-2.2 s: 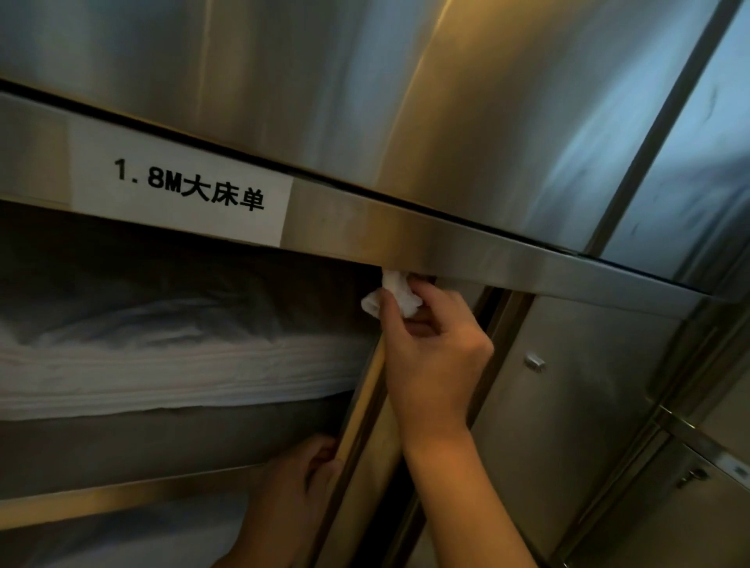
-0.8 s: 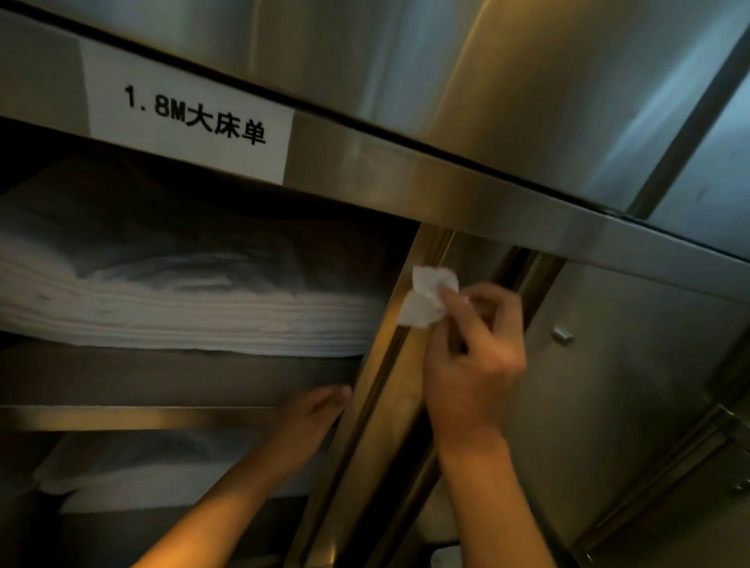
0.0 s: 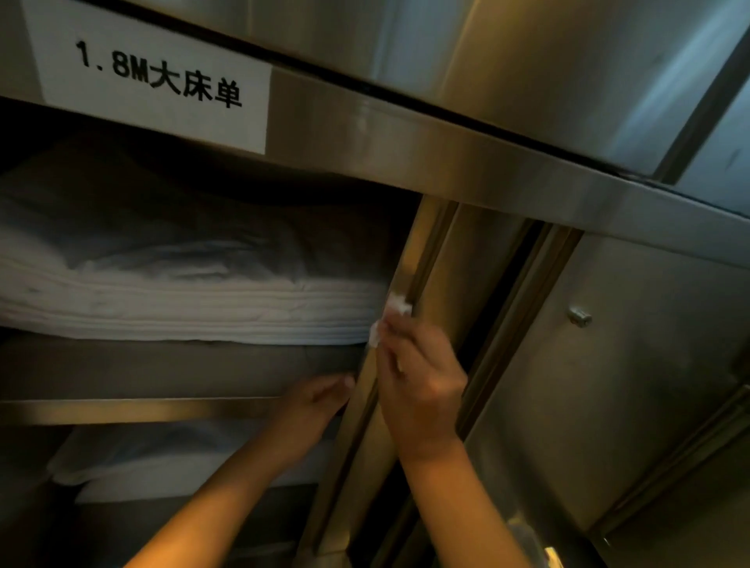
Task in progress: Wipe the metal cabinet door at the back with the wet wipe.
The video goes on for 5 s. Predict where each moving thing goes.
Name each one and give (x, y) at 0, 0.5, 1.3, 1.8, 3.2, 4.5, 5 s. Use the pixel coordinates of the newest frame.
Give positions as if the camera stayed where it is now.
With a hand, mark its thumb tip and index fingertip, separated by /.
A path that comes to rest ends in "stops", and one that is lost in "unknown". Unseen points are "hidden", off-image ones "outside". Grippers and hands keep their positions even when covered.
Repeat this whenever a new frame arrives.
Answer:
white wet wipe: (393, 312) (385, 352) (354, 422) (337, 466) (314, 486) (356, 414) (314, 527)
left hand: (351, 377)/(368, 383) (358, 374)/(363, 376) (345, 389)/(369, 376) (309, 472)/(323, 441) (263, 515)/(283, 503) (304, 485)/(323, 467) (285, 504)/(304, 487)
right hand: (389, 331)/(389, 326) (398, 367)/(391, 358) (347, 437)/(347, 435) (329, 482)/(328, 481) (316, 500)/(313, 515) (352, 427)/(354, 421) (308, 543)/(301, 536)

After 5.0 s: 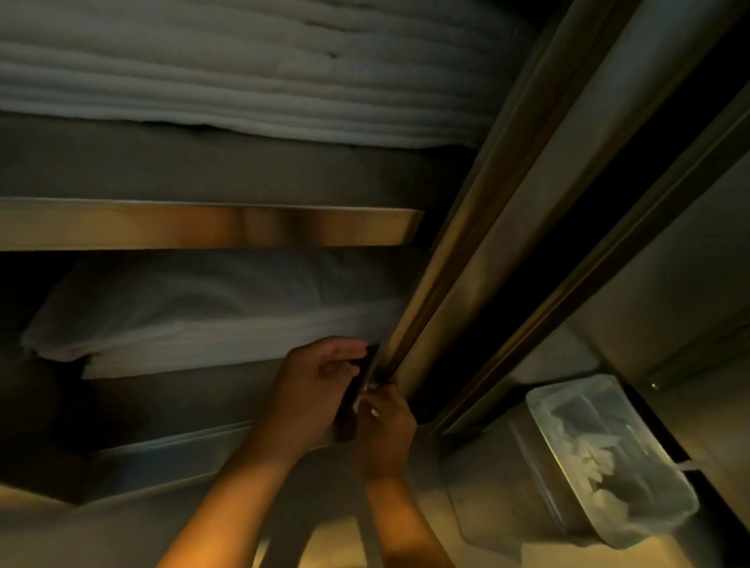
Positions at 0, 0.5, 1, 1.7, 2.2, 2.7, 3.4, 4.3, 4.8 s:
white wet wipe: (370, 389) (397, 339) (506, 161) (443, 265) (414, 312) outside outside hidden outside
left hand: (344, 367)/(367, 347) (353, 344)/(371, 326) (392, 327)/(400, 309) (387, 335)/(401, 308) (376, 319)/(408, 295) (511, 172)/(546, 133) (605, 171)/(652, 152) (618, 168)/(634, 175) (647, 150)/(671, 146)
right hand: (365, 404)/(357, 398) (401, 350)/(396, 345) (498, 196)/(499, 187) (369, 435)/(363, 424) (438, 343)/(425, 341) outside outside unknown

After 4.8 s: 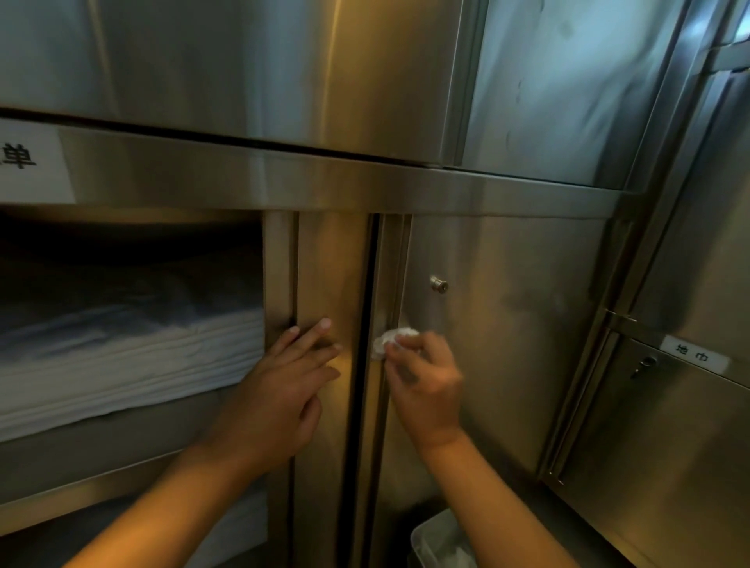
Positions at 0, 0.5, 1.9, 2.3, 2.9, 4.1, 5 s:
white wet wipe: (393, 341) (388, 287) (363, 465) (353, 521) outside (382, 257) (389, 357)
left hand: (319, 393)/(343, 380) (323, 351)/(340, 351) (368, 432)/(368, 406) (369, 425)/(374, 407) (367, 426)/(369, 403) (357, 421)/(375, 421) (361, 428)/(371, 426)
right hand: (391, 347)/(389, 350) (401, 301)/(402, 297) (355, 470)/(362, 483) (357, 531)/(357, 540) outside (397, 270)/(393, 267) (399, 365)/(398, 362)

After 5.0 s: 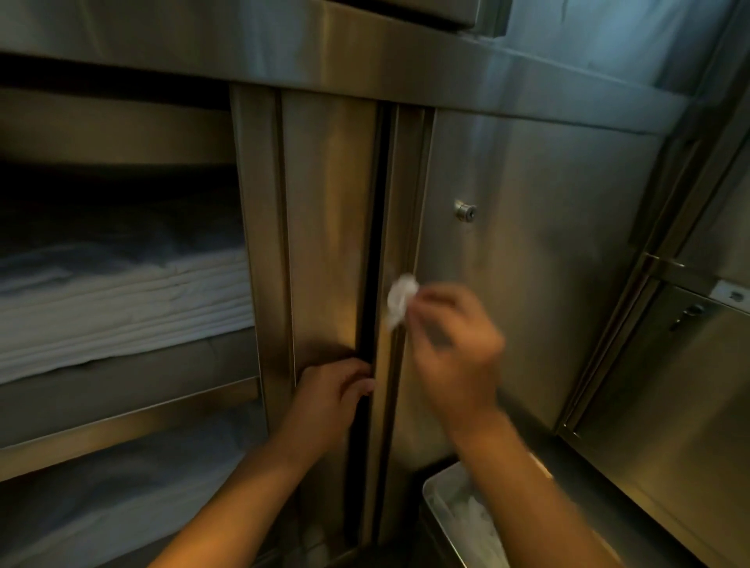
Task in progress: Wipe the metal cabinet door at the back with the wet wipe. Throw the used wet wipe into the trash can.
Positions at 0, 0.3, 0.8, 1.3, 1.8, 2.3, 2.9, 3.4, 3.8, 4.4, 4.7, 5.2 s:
white wet wipe: (402, 299) (403, 150) (385, 368) (370, 496) (359, 557) (381, 440) (376, 338) (363, 481) (379, 425) (385, 223) (377, 375) (377, 448)
left hand: (370, 380)/(381, 378) (371, 380)/(382, 374) (367, 380)/(383, 377) (374, 394)/(381, 375) (375, 393)/(378, 367) (368, 391)/(377, 372) (350, 395)/(380, 369) (376, 390)/(380, 376) (367, 391)/(376, 381) (368, 392)/(376, 383) (365, 384)/(387, 370) (374, 390)/(375, 377)
right hand: (415, 308)/(413, 304) (424, 164)/(422, 163) (389, 376)/(385, 368) (371, 509)/(367, 502) (366, 553)/(362, 553) (397, 450)/(395, 444) (374, 348)/(382, 349) (360, 485)/(368, 494) (390, 434)/(387, 417) (405, 243)/(400, 229) (382, 382)/(379, 373) (383, 457)/(377, 448)

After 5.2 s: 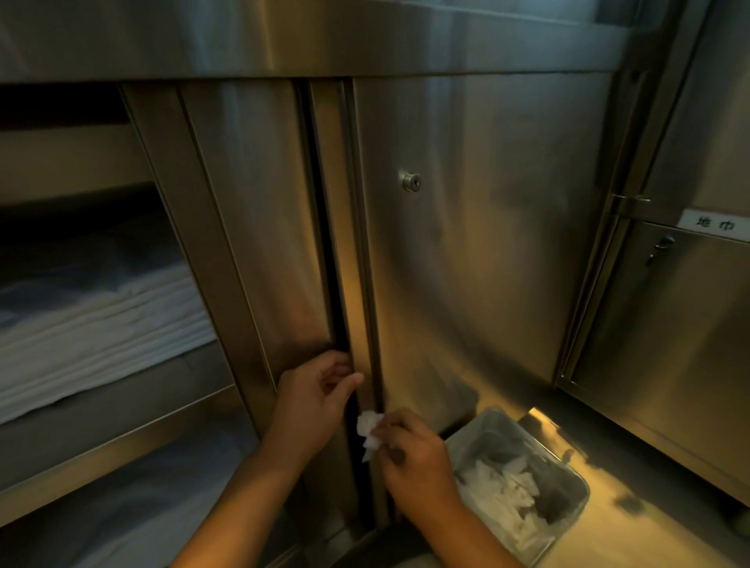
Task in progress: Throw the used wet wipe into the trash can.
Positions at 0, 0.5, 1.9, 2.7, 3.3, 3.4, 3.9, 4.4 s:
white wet wipe: (370, 431) (382, 406) hidden hidden hidden hidden hidden hidden
right hand: (378, 439)/(371, 432) (392, 417)/(388, 404) unknown

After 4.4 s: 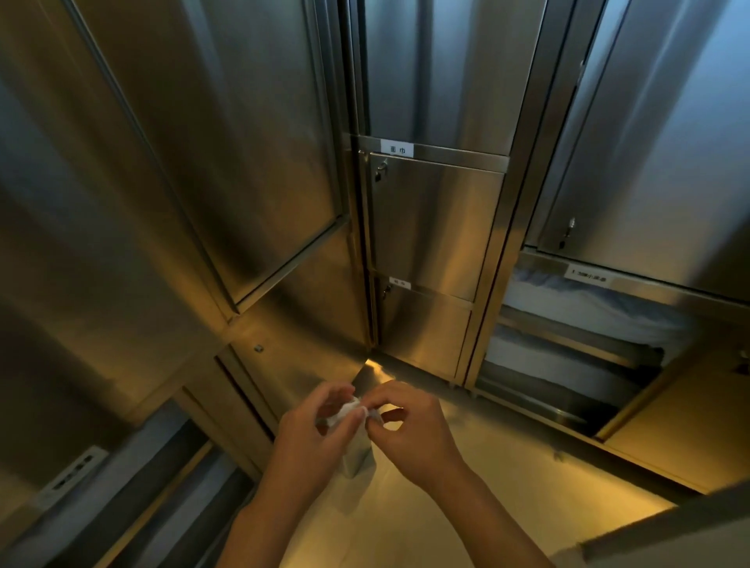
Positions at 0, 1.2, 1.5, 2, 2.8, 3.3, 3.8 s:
white wet wipe: (353, 412) (263, 364) (280, 356) (348, 326) (364, 364) (356, 394) (337, 385)
left hand: (361, 410)/(360, 394) (259, 368)/(259, 353) (286, 362)/(285, 350) (345, 337)/(347, 325) (330, 365)/(332, 355) (318, 398)/(320, 391) (316, 414)/(318, 408)
right hand: (363, 415)/(357, 404) (281, 372)/(275, 359) (298, 361)/(292, 350) (349, 341)/(352, 316) (371, 367)/(371, 358) (362, 396)/(363, 388) (337, 395)/(344, 384)

